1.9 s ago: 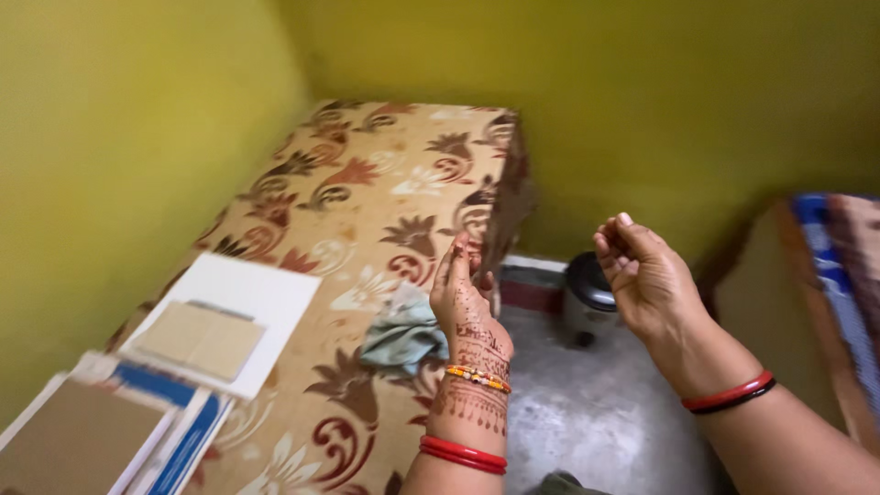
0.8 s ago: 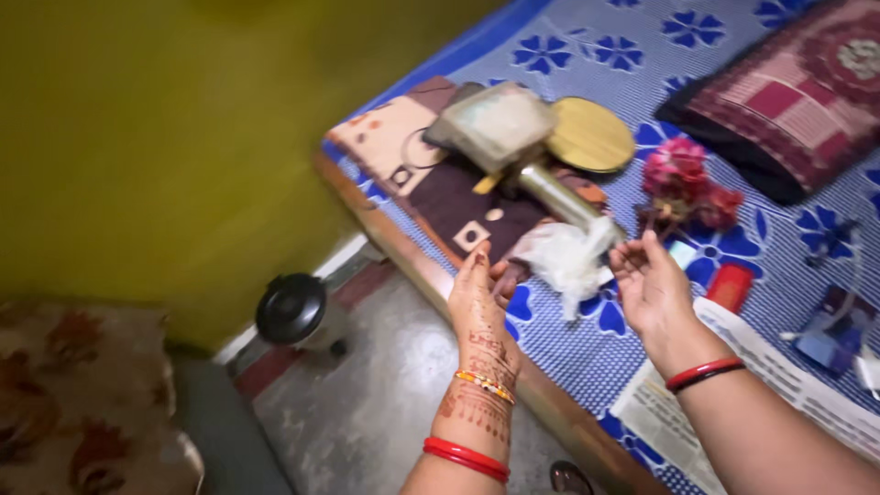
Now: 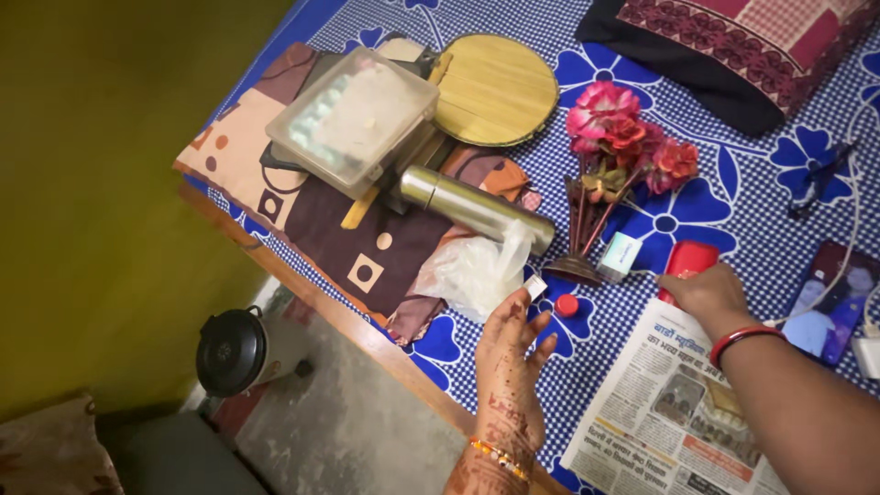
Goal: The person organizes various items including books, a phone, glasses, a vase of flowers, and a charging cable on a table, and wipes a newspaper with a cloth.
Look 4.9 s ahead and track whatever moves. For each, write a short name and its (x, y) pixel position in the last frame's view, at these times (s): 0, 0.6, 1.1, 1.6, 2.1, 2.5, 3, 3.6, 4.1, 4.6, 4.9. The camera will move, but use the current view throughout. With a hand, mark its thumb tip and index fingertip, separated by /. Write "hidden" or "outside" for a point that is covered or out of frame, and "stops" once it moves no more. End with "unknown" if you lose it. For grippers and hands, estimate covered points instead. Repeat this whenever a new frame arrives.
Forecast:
red and white glasses case: (686, 268) (737, 220) (587, 326) outside outside outside outside outside hidden hidden hidden
left hand: (517, 306)/(526, 293) (491, 323)/(505, 296) (462, 373)/(479, 320) (290, 461)/(296, 354) outside/(260, 405) outside/(149, 467) outside outside outside unknown
right hand: (659, 282)/(705, 282) (716, 199)/(805, 167) (569, 253)/(588, 208) outside/(346, 404) outside/(328, 442) outside/(214, 487) outside outside outside unknown

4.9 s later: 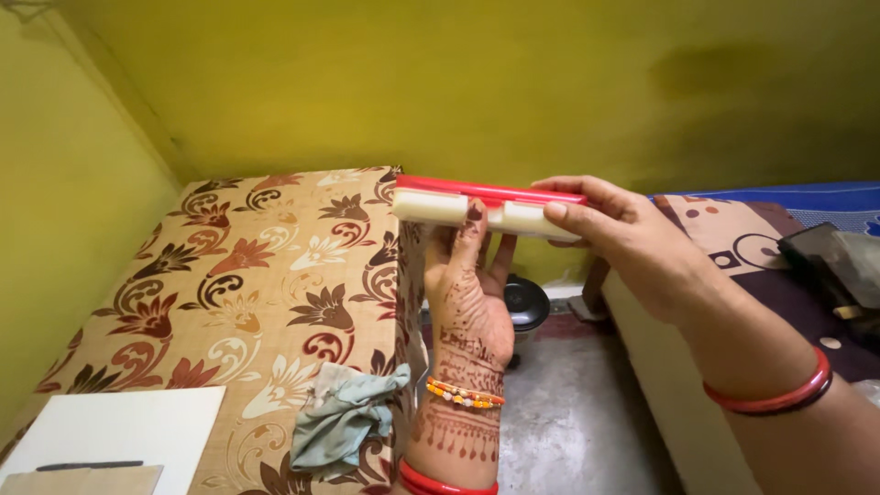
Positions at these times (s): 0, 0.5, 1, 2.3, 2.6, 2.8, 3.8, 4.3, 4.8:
red and white glasses case: (490, 208) (419, 206) (282, 226) (30, 423) (22, 427) (19, 423) (112, 390) stops
left hand: (475, 214)/(453, 194) (387, 221)/(377, 203) (238, 245)/(239, 228) outside outside outside outside outside outside
right hand: (563, 210)/(543, 199) (482, 203)/(473, 188) (333, 210)/(328, 203) (72, 427)/(62, 396) (80, 441)/(52, 416) (77, 436)/(46, 413) (49, 343)/(29, 359) (56, 358)/(17, 384) (15, 389)/outside

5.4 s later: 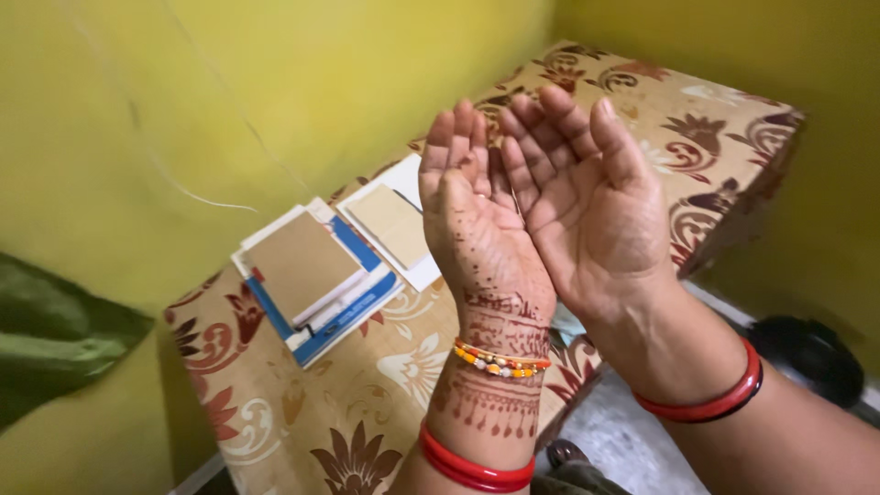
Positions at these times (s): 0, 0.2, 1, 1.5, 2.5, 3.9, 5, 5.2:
left hand: (454, 163)/(447, 111) (503, 155)/(509, 99) (814, 180)/(820, 107) outside unknown
right hand: (611, 104)/(551, 97) (699, 102)/(622, 90) outside outside unknown

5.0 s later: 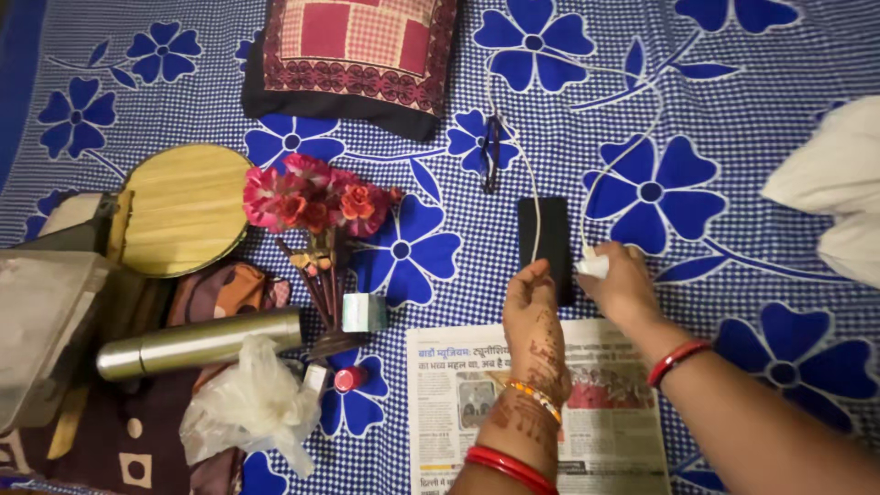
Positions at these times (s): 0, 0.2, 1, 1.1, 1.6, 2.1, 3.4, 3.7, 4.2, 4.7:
white charger with cable: (593, 265) (567, 252) outside outside outside outside hidden outside outside outside
left hand: (545, 284)/(548, 263) (573, 260)/(564, 245) unknown
right hand: (579, 277)/(595, 251) (580, 269)/(582, 237) outside outside unknown

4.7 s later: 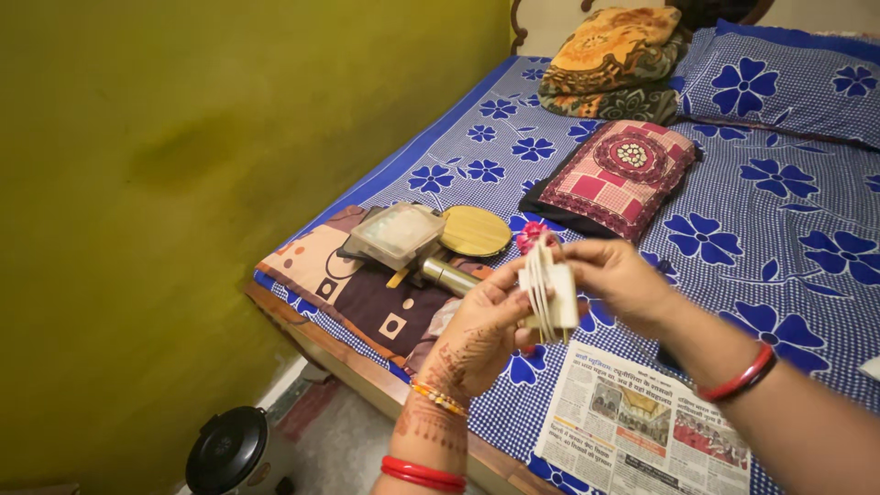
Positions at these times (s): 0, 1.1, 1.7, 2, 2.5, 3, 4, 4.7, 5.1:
white charger with cable: (550, 296) (505, 296) (499, 302) (517, 305) (498, 302) (502, 298) (401, 339) outside outside
left hand: (534, 291)/(554, 258) (501, 290)/(505, 271) (499, 294)/(501, 275) (506, 292)/(527, 278) (466, 288)/(510, 274) (511, 283)/(508, 271) (398, 320)/(390, 321) outside outside
right hand: (559, 265)/(542, 261) (546, 277)/(536, 271) (537, 290)/(527, 284) (527, 263)/(515, 263) (516, 260)/(507, 258) (519, 267)/(510, 268) (418, 327)/(404, 315) outside outside

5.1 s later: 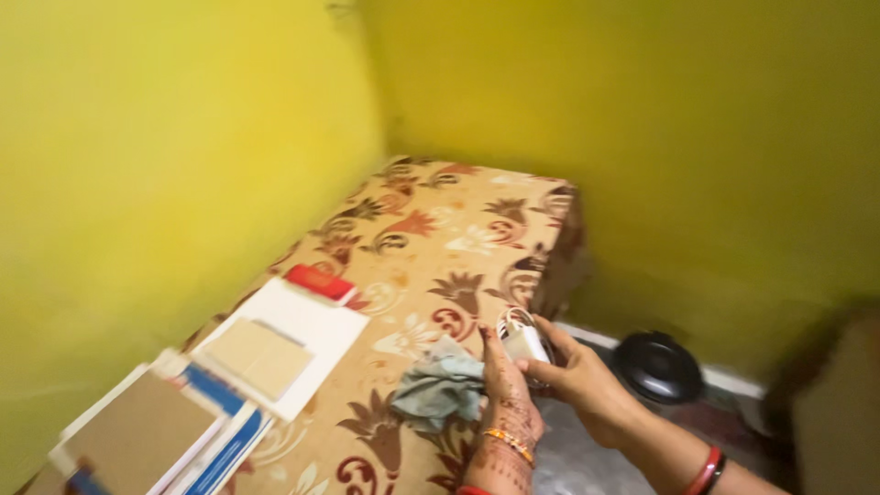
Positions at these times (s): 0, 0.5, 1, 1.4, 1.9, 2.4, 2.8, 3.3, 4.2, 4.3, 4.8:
red and white glasses case: (319, 285) (319, 285) (319, 285) (319, 285) (319, 285) (319, 285) (319, 285) (319, 285) (299, 292) stops
white charger with cable: (523, 342) (388, 291) (313, 251) (314, 261) (329, 269) (329, 269) (325, 269) (320, 264) (327, 261) (323, 256) (319, 272)
left hand: (479, 326)/(509, 319) (384, 344)/(368, 346) (368, 334)/(347, 328) (371, 342)/(348, 333) (374, 351)/(353, 340) stops
right hand: (521, 362)/(528, 323) (399, 304)/(401, 279) (311, 258)/(314, 237) (316, 252)/(321, 240) (364, 247)/(359, 251) (374, 281)/(367, 268) (347, 292)/(336, 285) (329, 283)/(325, 275) (320, 283)/(314, 281) (320, 279)/(313, 274) (329, 263)/(326, 249)

